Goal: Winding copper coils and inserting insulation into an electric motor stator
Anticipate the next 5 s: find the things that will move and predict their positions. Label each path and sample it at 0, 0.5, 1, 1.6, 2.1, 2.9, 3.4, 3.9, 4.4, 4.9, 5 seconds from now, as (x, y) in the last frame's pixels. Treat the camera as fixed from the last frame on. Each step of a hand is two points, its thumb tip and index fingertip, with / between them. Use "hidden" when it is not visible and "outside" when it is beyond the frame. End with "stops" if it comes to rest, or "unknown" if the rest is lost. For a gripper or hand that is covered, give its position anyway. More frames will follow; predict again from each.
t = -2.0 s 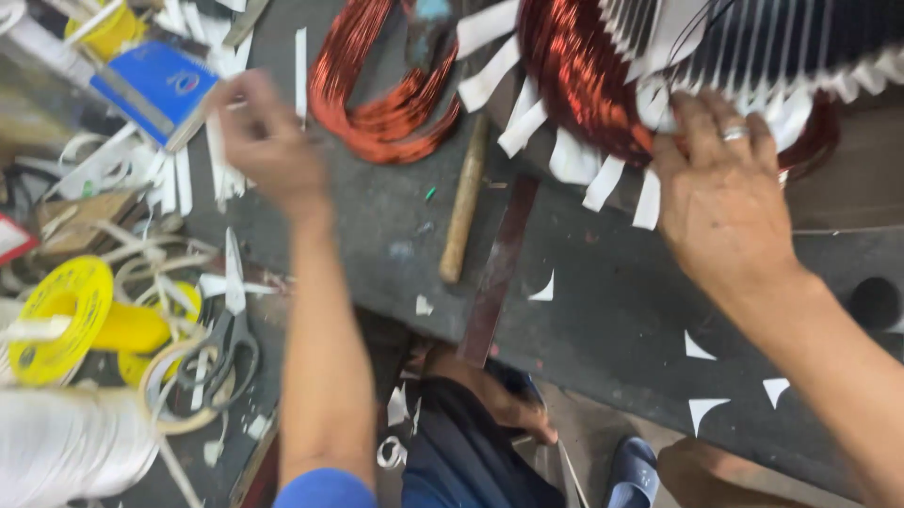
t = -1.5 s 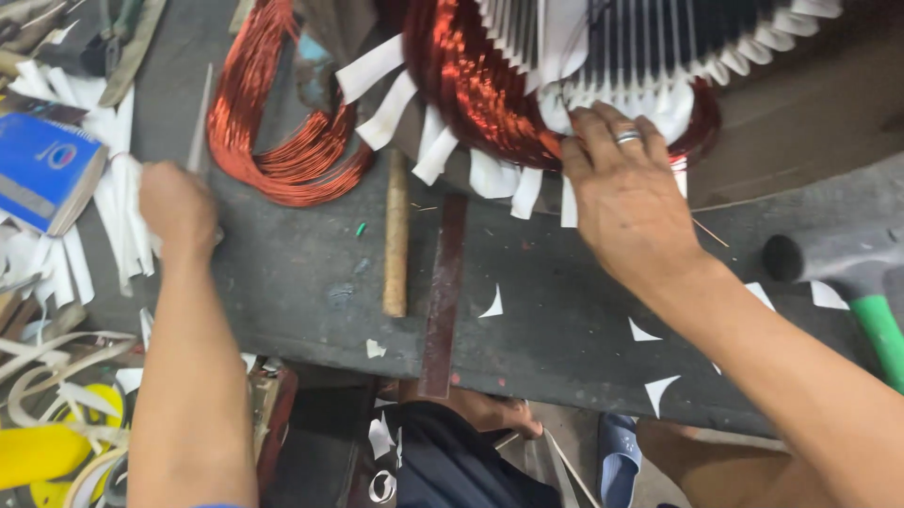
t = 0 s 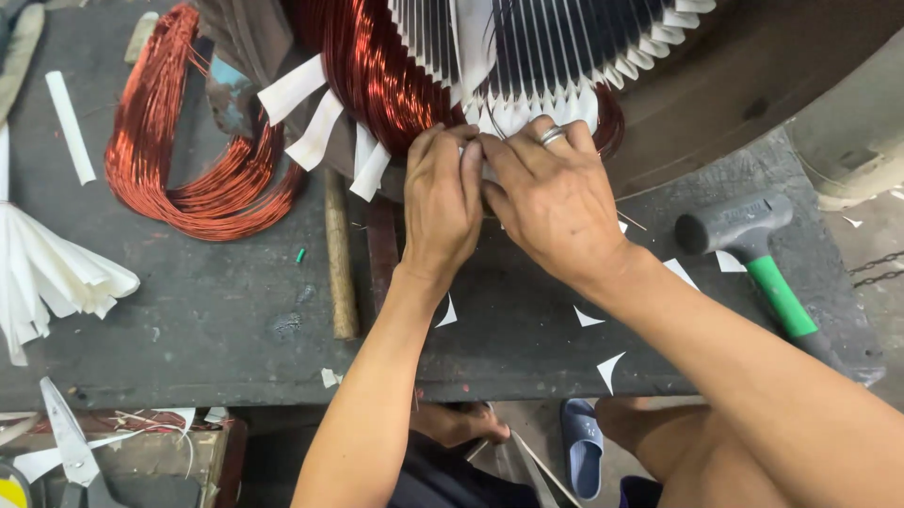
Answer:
long white insulation strip: (468, 152) (539, 205) (485, 117) (552, 226) (531, 231) (468, 242) (474, 243) (473, 229) (498, 238) (486, 241) (468, 248)
copper wire coil: (610, 127) (593, 126) (590, 132) (579, 139) (586, 148) (588, 153) (584, 150) (587, 142) (574, 136) (560, 159) (527, 164)
left hand: (472, 147)/(475, 148) (481, 162)/(476, 150) (475, 168)/(480, 144) (467, 179)/(475, 164) (470, 187)/(471, 166) (412, 182)/(429, 160) (439, 159)/(445, 140) (434, 134)/(437, 125) (437, 123)/(436, 127) (483, 158)/(485, 134) (464, 158)/(476, 139)
right hand: (484, 165)/(487, 137) (458, 113)/(453, 90) (527, 136)/(512, 143) (471, 91)/(493, 114) (457, 92)/(477, 121) (460, 102)/(468, 121) (463, 102)/(470, 121) (460, 105)/(473, 111) (456, 107)/(468, 109) (512, 99)/(530, 55) (489, 117)/(509, 75)

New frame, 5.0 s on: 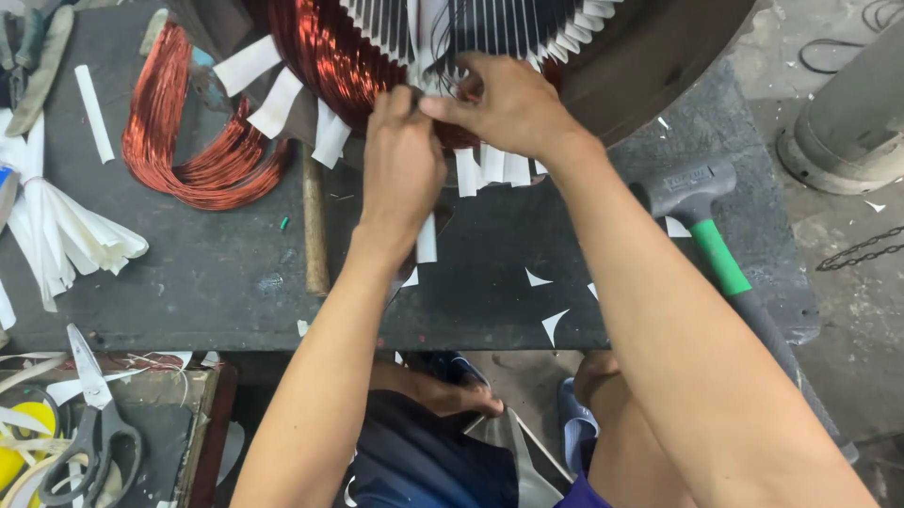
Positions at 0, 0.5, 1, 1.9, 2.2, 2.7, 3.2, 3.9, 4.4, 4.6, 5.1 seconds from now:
black mallet with green-banded handle: (720, 257) (720, 257) (720, 257) (720, 257) (720, 257) (720, 257) (735, 294) (485, 35) (475, 70) (491, 31) (475, 74)
flat dark red tamping bar: (421, 251) (421, 251) (421, 251) (421, 251) (387, 281) (350, 322) (419, 65) (417, 66) stops
long white insulation strip: (427, 219) (421, 223) (416, 227) (416, 235) (411, 98) stops
copper wire coil: (463, 135) (514, 119) (521, 123) (456, 122) (463, 133) (470, 137) stops
left hand: (415, 133)/(427, 115) (448, 112)/(444, 114) (480, 117)/(444, 104) (436, 130)/(425, 111) (381, 308)/(350, 289) (329, 390)/(318, 391) (407, 175)/(413, 132) (428, 141)/(417, 128) (418, 150)/(416, 128) stops
right hand: (425, 93)/(455, 55) (497, 41)/(487, 57) (537, 26)/(541, 43) (499, 124)/(509, 124) (520, 153)/(521, 94) (690, 273)/(723, 240) (723, 332)/(723, 249) (471, 82)/(471, 8) (469, 98)/(464, 35) (479, 69)/outside (477, 101)/(472, 31)

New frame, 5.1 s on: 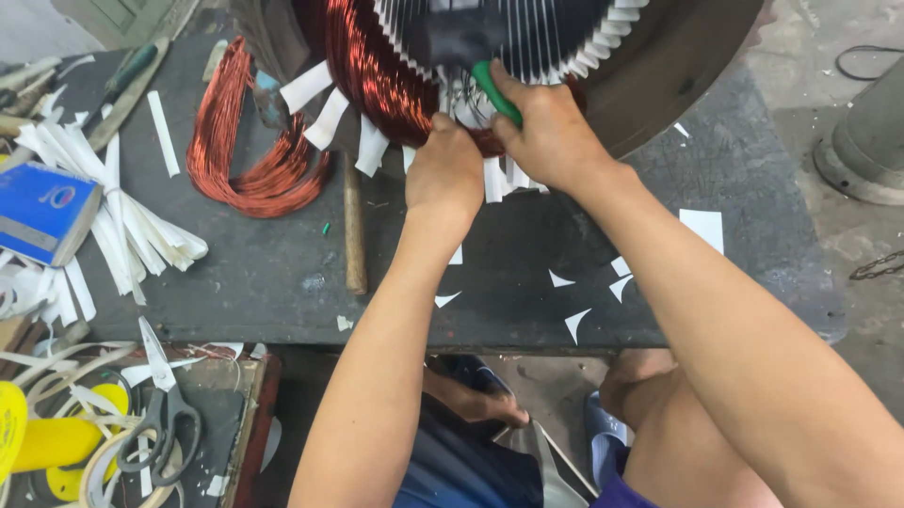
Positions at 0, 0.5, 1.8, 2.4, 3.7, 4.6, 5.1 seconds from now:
black mallet with green-banded handle: (499, 93) (496, 90) (628, 262) (649, 272) (503, 69) (498, 62) (495, 95)
left hand: (450, 156)/(447, 142) (447, 169)/(445, 149) (439, 169)/(438, 147) (461, 190)/(458, 166) (458, 144)/(446, 145) stops
right hand: (500, 116)/(496, 57) (494, 116)/(494, 56) (512, 74)/(518, 79) (647, 307)/(664, 260) (496, 80)/(502, 35) (488, 87)/(493, 40) (484, 101)/(492, 64)

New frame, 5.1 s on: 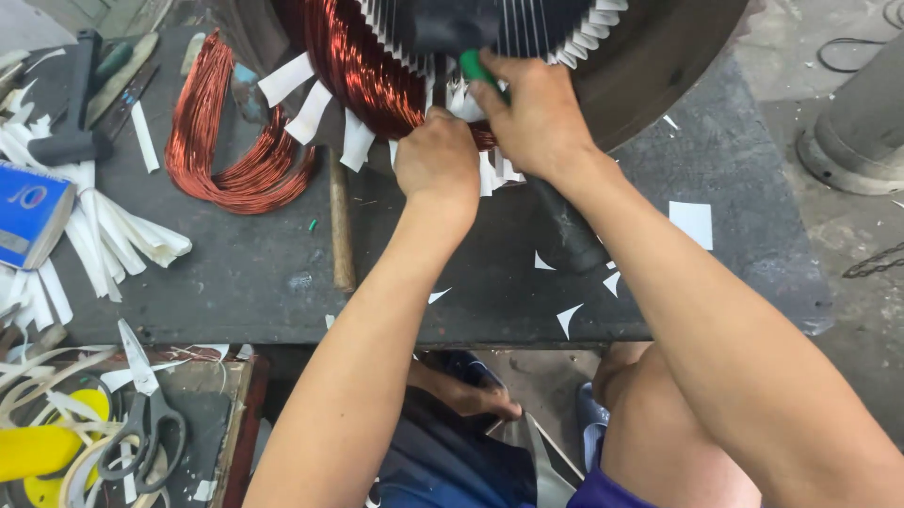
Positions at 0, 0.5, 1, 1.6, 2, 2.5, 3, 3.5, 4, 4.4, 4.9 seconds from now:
black mallet with green-banded handle: (489, 82) (595, 112) (659, 261) stops
flat dark red tamping bar: (439, 85) (420, 153) (395, 271) (409, 271) stops
long white insulation strip: (429, 96) (429, 96) (429, 96) (438, 135) (438, 145) (432, 208) (452, 239) stops
copper wire coil: (484, 137) (484, 137) (484, 137) (558, 107) (554, 116) (556, 114) (555, 118) (554, 108) (478, 123) (481, 126) (480, 131)
left hand: (447, 135)/(441, 136) (417, 230)/(411, 232) (408, 269)/(381, 291) (451, 135)/(434, 154) (442, 136)/(431, 160) (432, 209)/(424, 229) (420, 198)/(414, 185) (439, 125)/(445, 86) (468, 151)/(453, 100) (463, 142)/(456, 100) (462, 135)/(453, 114)
right hand: (478, 88)/(486, 50) (585, 158)/(577, 80) (547, 160)/(554, 137) (454, 99)/(451, 87) (453, 111)/(452, 107) (449, 128)/(451, 101) (442, 122)/(452, 95) (460, 130)/(458, 120) (465, 137)/(462, 121) (470, 132)/(469, 122) (478, 146)/(476, 128)

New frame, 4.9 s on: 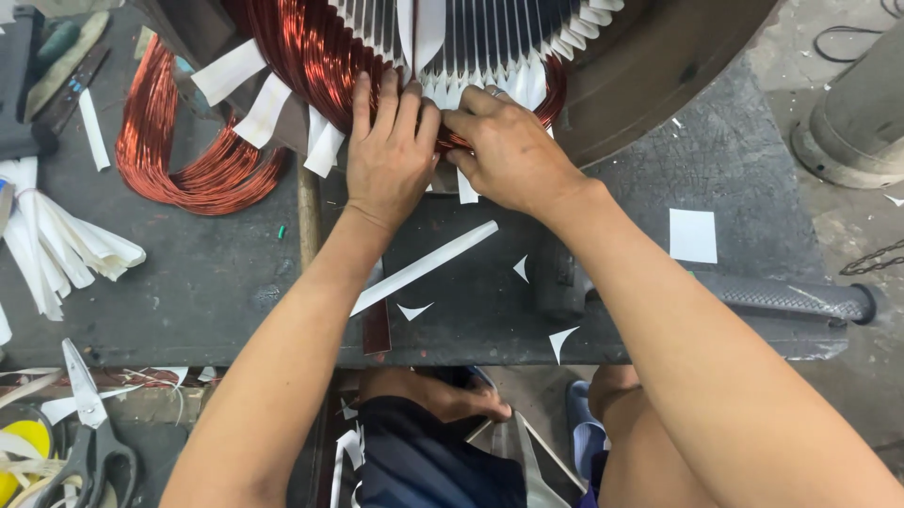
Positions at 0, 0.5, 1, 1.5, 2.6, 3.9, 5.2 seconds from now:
copper wire coil: (455, 138) (543, 92) (545, 89) (551, 91) stops
left hand: (437, 138)/(425, 115) (425, 118)/(423, 110) (419, 117)/(424, 111) (427, 115)/(427, 114) stops
right hand: (453, 153)/(452, 133) (439, 137)/(453, 120) (443, 133)/(461, 122) (442, 134)/(462, 122) (446, 137)/(466, 126) stops

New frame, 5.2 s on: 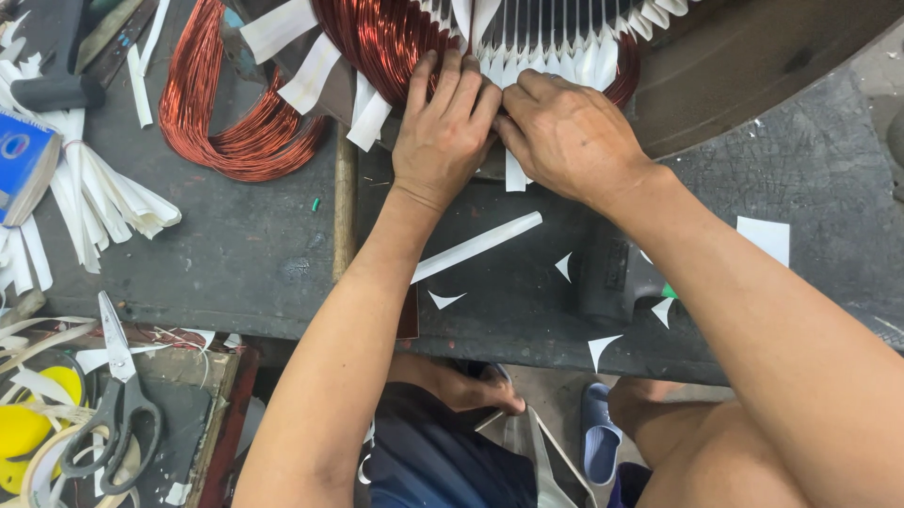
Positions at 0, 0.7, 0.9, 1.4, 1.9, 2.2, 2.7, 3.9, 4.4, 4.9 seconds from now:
left hand: (480, 88)/(482, 94) (484, 98)/(483, 94) (482, 98)/(483, 95) (485, 96)/(483, 100) (483, 87)/(485, 95) (496, 94)/(487, 98) (495, 98)/(487, 100) (478, 84)/(481, 100) (481, 86)/(484, 105) (493, 86)/(485, 110)
right hand: (498, 115)/(521, 114) (498, 118)/(518, 115) (497, 124)/(517, 115) (498, 123)/(512, 118) (498, 123)/(513, 119) (501, 118)/(510, 120) (498, 120)/(510, 123) (507, 80)/(499, 70) (522, 94)/(508, 92) (520, 99)/(512, 105)

